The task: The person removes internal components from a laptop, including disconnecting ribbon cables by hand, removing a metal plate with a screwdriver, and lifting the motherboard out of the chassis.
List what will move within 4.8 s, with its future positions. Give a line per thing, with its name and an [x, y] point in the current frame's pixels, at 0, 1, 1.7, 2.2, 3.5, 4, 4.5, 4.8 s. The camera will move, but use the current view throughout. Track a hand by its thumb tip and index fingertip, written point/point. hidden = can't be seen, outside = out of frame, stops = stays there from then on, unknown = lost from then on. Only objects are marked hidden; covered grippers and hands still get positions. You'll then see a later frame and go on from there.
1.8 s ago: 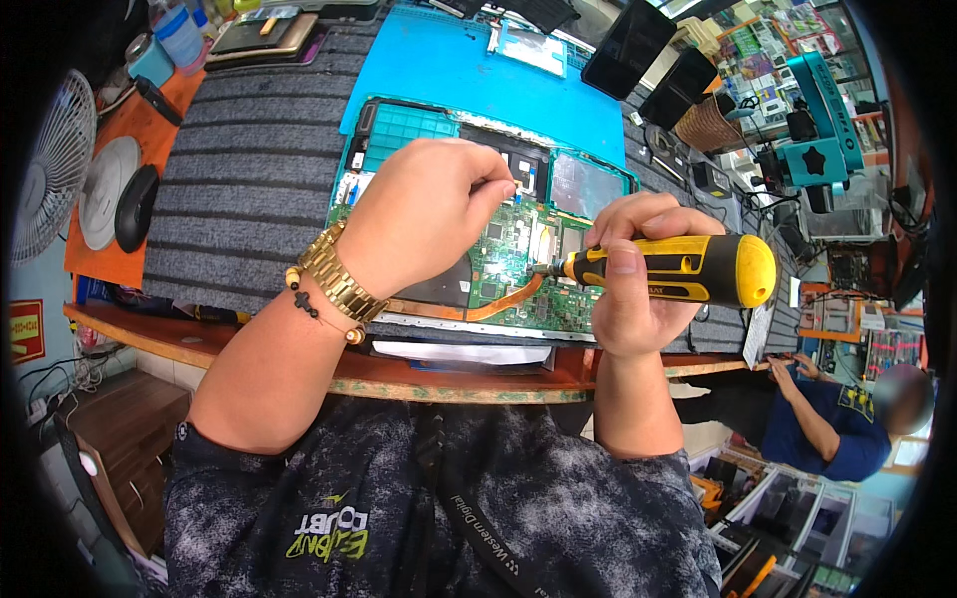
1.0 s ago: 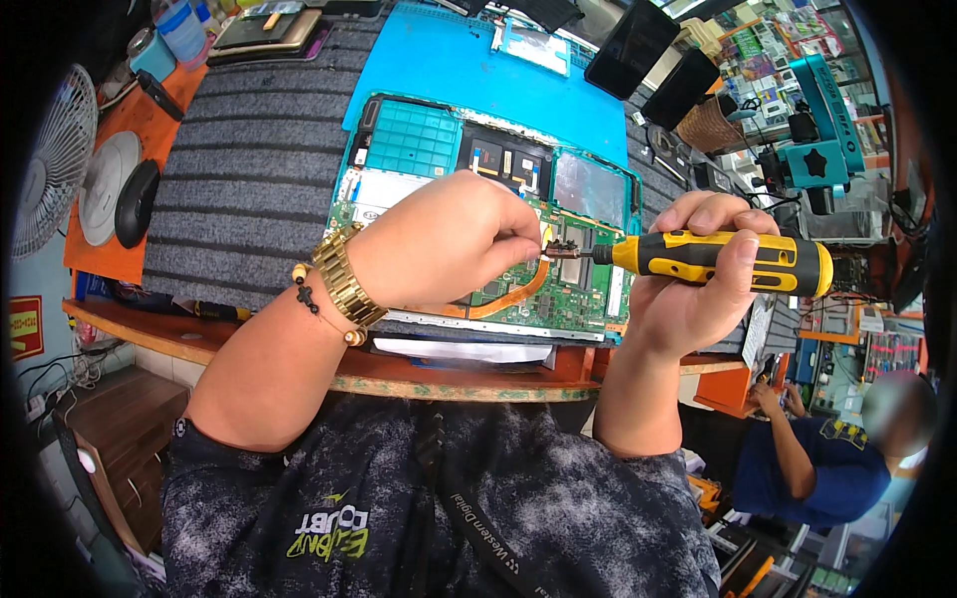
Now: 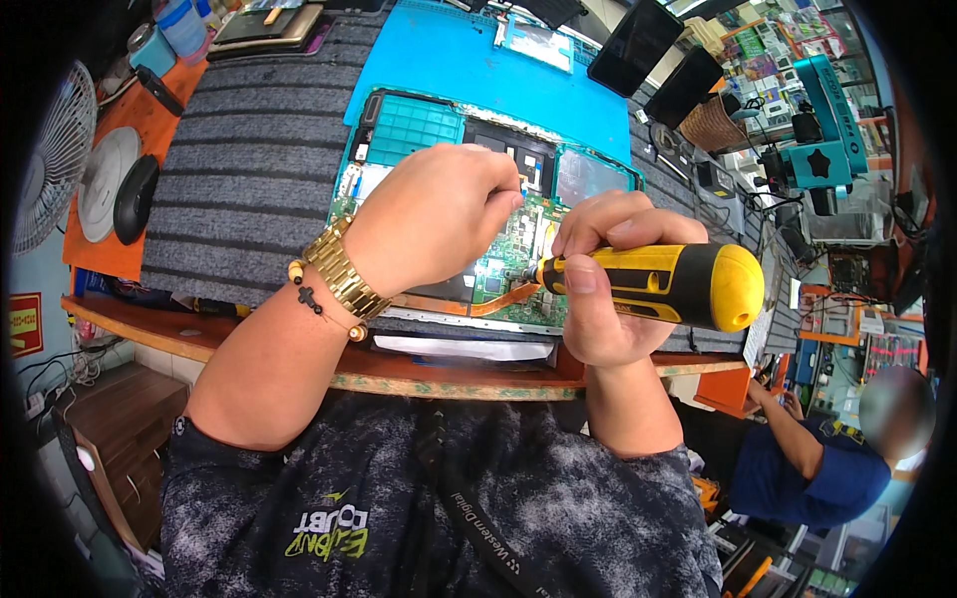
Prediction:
yellow and black screwdriver: [652, 283] [659, 273] [703, 256] [687, 296] [668, 339] [669, 334] [674, 324] [717, 276]
left hand: [513, 197]/[499, 198] [515, 222]/[502, 215] [543, 247]/[532, 254] [535, 224]/[520, 226] [528, 223]/[516, 218] [531, 223]/[512, 226] [530, 226]/[512, 227] [553, 256]/[540, 258]
right hand: [543, 258]/[626, 227] [568, 253]/[643, 221] [777, 245]/[758, 214] [704, 289]/[722, 248] [582, 327]/[659, 296] [592, 319]/[664, 292] [622, 311]/[681, 281] [792, 267]/[768, 237]

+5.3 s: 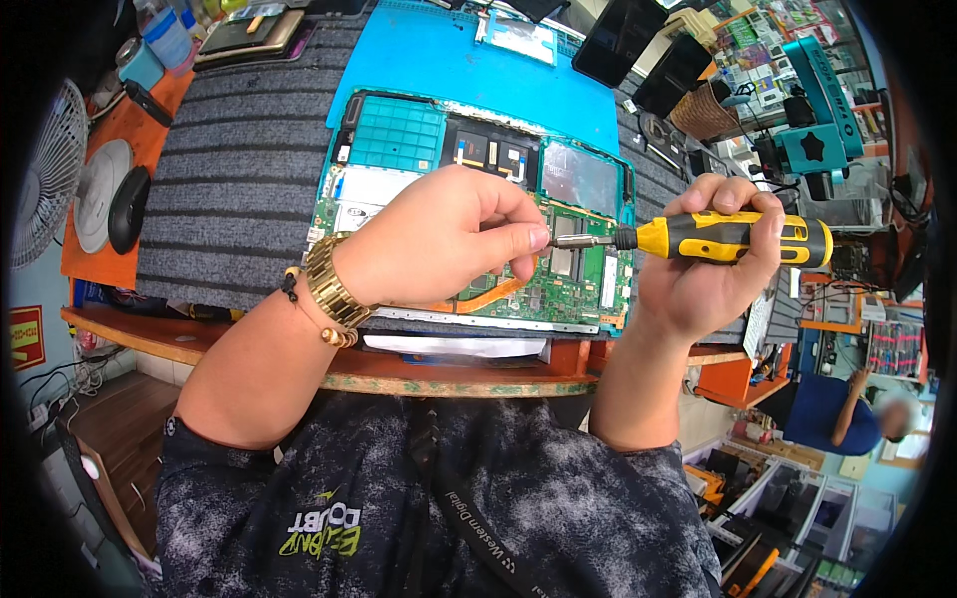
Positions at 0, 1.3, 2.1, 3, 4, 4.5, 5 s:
yellow and black screwdriver: [703, 239] [683, 187] [668, 203] hidden [689, 242] stops
left hand: [545, 242]/[536, 251] [419, 23]/[400, 24] [408, 20]/[396, 18] [401, 219]/[414, 178] [414, 310]/[416, 290] [463, 304]/[453, 296] [463, 302]/[459, 299]
right hand: [779, 224]/[755, 201] [662, 174]/[680, 163] [654, 196]/[669, 171] [620, 160]/[625, 154] [563, 210]/[579, 189] [561, 214]/[577, 192] [557, 205]/[564, 191]

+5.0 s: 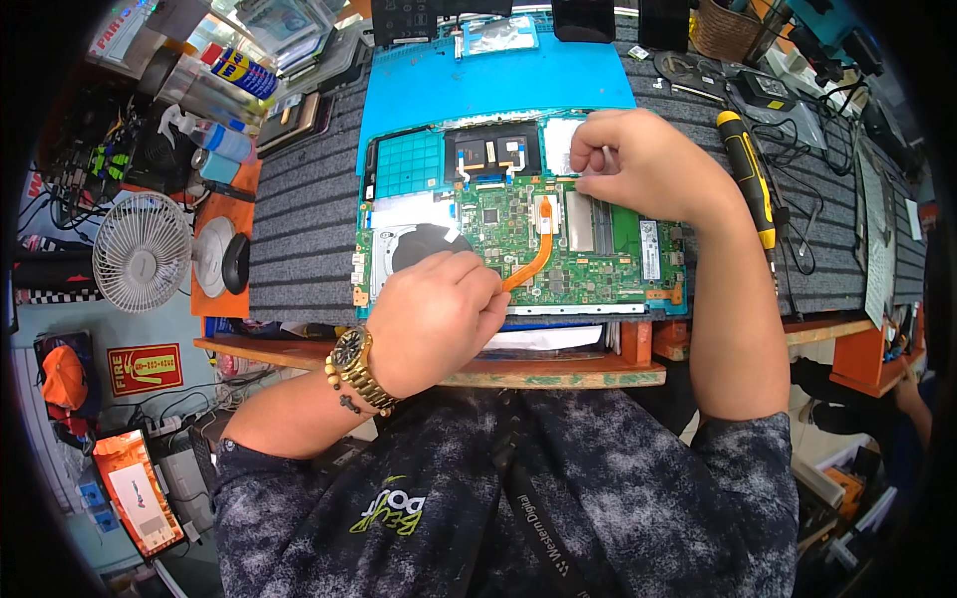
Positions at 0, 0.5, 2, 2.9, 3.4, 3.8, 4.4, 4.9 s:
right hand: [584, 182]/[586, 165] [547, 175]/[541, 182] [553, 183]/[552, 186] [544, 178]/[550, 184] stops

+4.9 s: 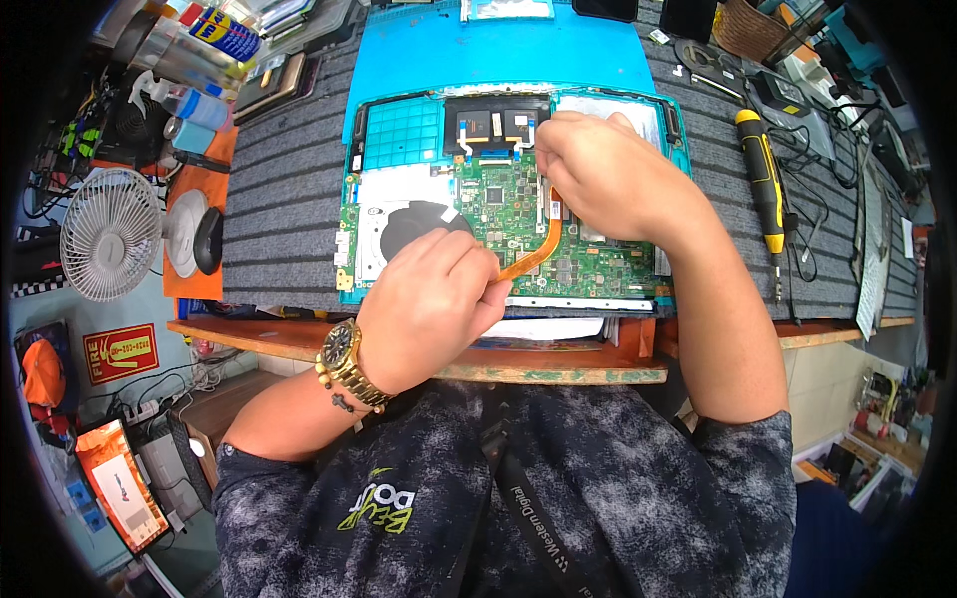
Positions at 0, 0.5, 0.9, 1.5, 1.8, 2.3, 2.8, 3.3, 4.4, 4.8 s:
left hand: [492, 284]/[484, 278] [494, 286]/[484, 277] [494, 286]/[484, 277] [495, 284]/[484, 277] [499, 288]/[483, 280] [500, 287]/[482, 281] [500, 286]/[482, 281] [499, 288]/[482, 282] [493, 291]/[491, 279] [528, 333]/[559, 268]
right hand: [553, 158]/[556, 164] [553, 157]/[558, 164] [550, 155]/[558, 162] [556, 158]/[557, 164] [593, 138]/[581, 145] [591, 151]/[579, 155] [586, 144]/[580, 151] [565, 161]/[560, 168] [550, 158]/[559, 167] [554, 165]/[561, 167]

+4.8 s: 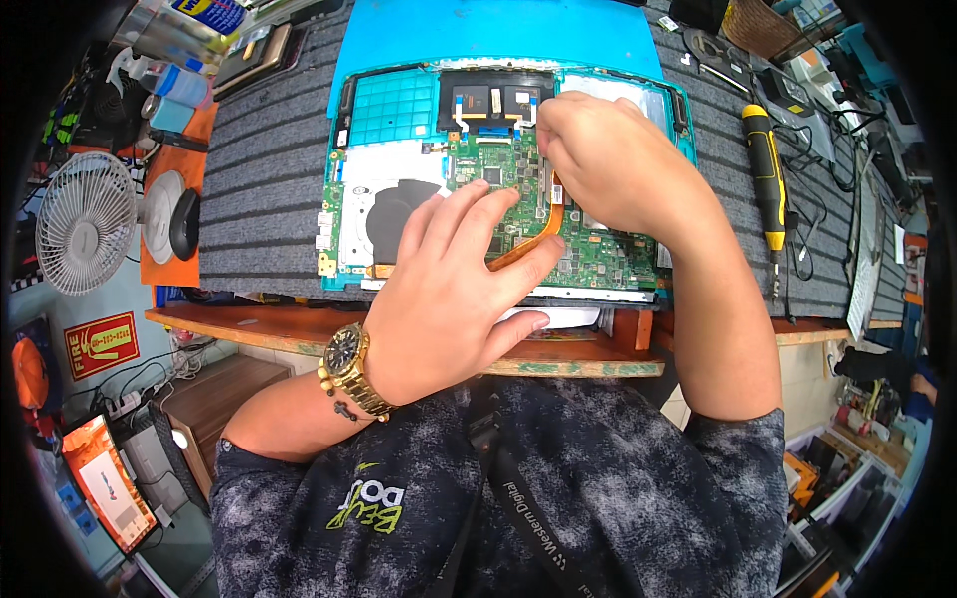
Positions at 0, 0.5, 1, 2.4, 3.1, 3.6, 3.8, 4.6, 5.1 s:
copper heat pipe heatsink: [535, 241] [534, 236] [534, 235] [521, 209] [494, 150] outside outside outside outside
left hand: [521, 317]/[558, 249] [515, 306]/[558, 241] [518, 303]/[557, 240] [475, 246]/[465, 240] [460, 199]/[441, 191] outside outside outside [425, 189]/[447, 115]
right hand: [554, 141]/[560, 144] [554, 137]/[557, 137] [550, 128]/[553, 135] [618, 47]/[601, 49] [631, 45]/[610, 43] [643, 42]/[626, 42] [644, 42]/[627, 42] [651, 51]/[637, 51] [638, 65]/[635, 64]

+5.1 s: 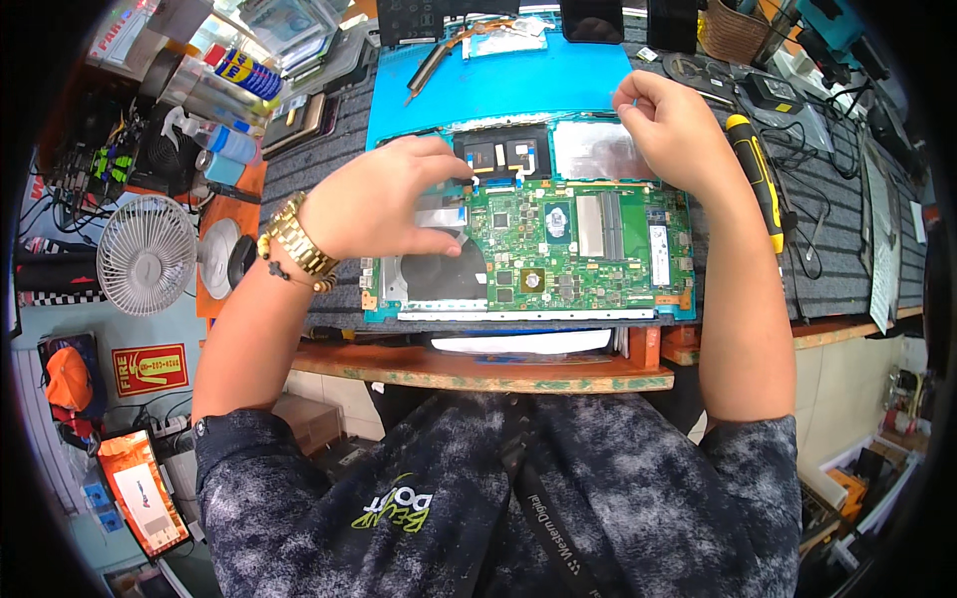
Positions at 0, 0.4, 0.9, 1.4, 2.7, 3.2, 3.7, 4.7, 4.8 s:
left hand: [450, 240]/[463, 175] [453, 241]/[463, 181] [454, 230]/[456, 184] [453, 230]/[456, 183] [455, 248]/[454, 176] [463, 246]/[499, 183] [458, 248]/[497, 173] [491, 317]/[547, 183] [493, 317]/[550, 188]
right hand: [622, 106]/[622, 105] [621, 116]/[622, 115] [619, 117]/[618, 115] [615, 115]/[622, 118] [588, 161]/[581, 156] [584, 172]/[574, 169] stops

